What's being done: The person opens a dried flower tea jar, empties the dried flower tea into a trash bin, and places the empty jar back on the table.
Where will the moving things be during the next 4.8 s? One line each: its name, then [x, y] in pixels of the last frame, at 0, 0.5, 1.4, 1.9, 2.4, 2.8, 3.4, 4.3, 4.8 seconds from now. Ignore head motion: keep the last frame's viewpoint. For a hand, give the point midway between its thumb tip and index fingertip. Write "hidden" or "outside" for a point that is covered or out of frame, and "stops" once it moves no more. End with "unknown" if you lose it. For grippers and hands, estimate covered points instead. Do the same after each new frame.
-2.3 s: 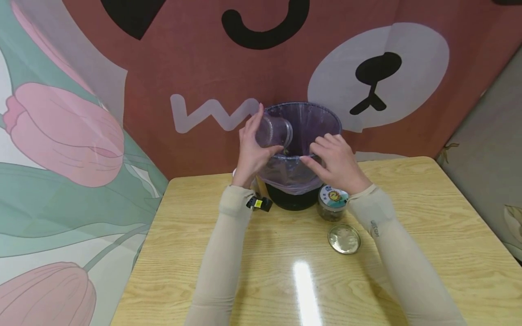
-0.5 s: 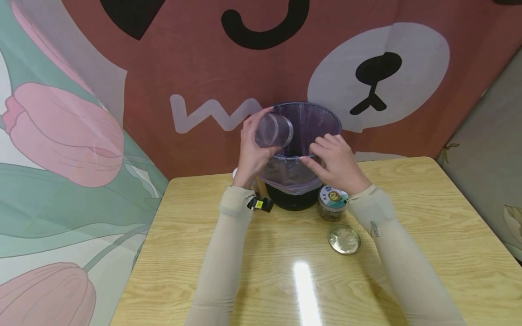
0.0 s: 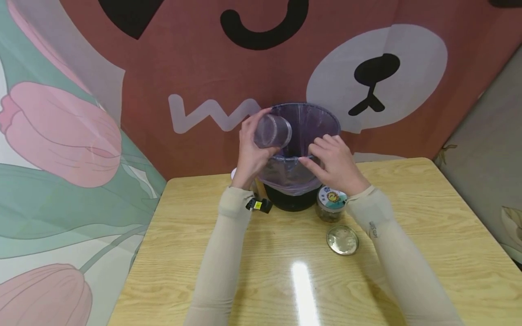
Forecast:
wide clear plastic tea jar: [273, 132] [271, 130] [264, 126] [265, 130] [264, 132] [260, 132] [268, 140] [298, 175] [305, 196]
purple plastic bin liner: [296, 147] [296, 147] [295, 144] [295, 139] [294, 137] stops
left hand: [278, 130] [275, 128] [264, 125] [267, 127] [264, 130] [260, 131] [268, 141] [298, 173] [299, 199]
right hand: [310, 161] [310, 162] [300, 160] [301, 158] [302, 154] [304, 154] [304, 163] [309, 169] [314, 194]

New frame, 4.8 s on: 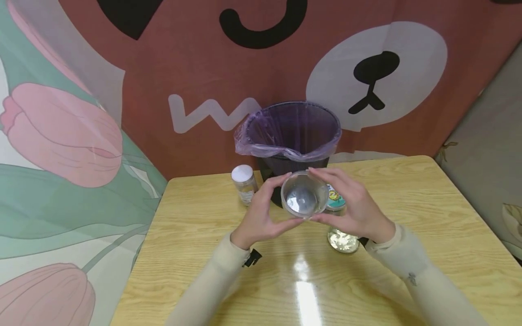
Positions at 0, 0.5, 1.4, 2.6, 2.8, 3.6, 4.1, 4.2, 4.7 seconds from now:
wide clear plastic tea jar: [304, 195] [304, 209] [302, 223] [305, 232] stops
left hand: [299, 197] [300, 214] [299, 226] [304, 235] [304, 235] [291, 220] [238, 179] [238, 178] [248, 185]
right hand: [313, 193] [310, 209] [307, 223] [309, 232] [309, 232] [306, 227] [268, 199] [258, 195] [241, 184]

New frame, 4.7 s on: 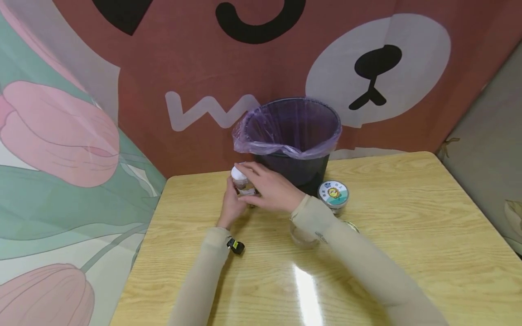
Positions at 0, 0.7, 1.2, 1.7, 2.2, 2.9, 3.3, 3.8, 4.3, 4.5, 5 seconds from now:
tall narrow clear tea jar: [244, 187] [249, 205] [258, 218] [260, 220] [263, 226] [263, 224] [260, 221] [263, 221] stops
white round jar lid: [240, 172] [247, 192] [254, 207] [257, 209] [260, 215] [260, 213] [257, 206] [261, 206] [259, 206] [260, 206] [266, 210]
left hand: [247, 184] [262, 203] [273, 218] [273, 222] [279, 228] [277, 226] [274, 222] [277, 222] [275, 219] [274, 220] [279, 224]
right hand: [239, 182] [235, 192] [242, 211] [245, 213] [247, 222] [252, 218] [256, 210] [257, 208] [260, 207] [266, 204] [259, 213]

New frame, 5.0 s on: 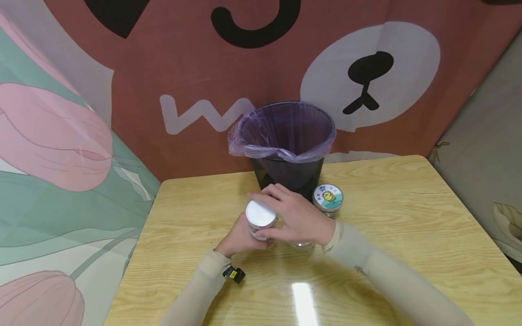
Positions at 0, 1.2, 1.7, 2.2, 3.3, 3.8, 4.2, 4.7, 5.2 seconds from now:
tall narrow clear tea jar: [262, 225] [264, 228] [264, 230] [261, 226] [240, 220] stops
white round jar lid: [261, 213] [264, 216] [264, 217] [272, 208] [271, 213] [265, 219] [267, 223] [270, 229] [273, 229]
left hand: [274, 227] [276, 231] [275, 232] [274, 230] [253, 222] stops
right hand: [254, 216] [254, 219] [256, 222] [261, 213] [265, 218] [257, 218] [264, 222] [271, 226] [273, 227]

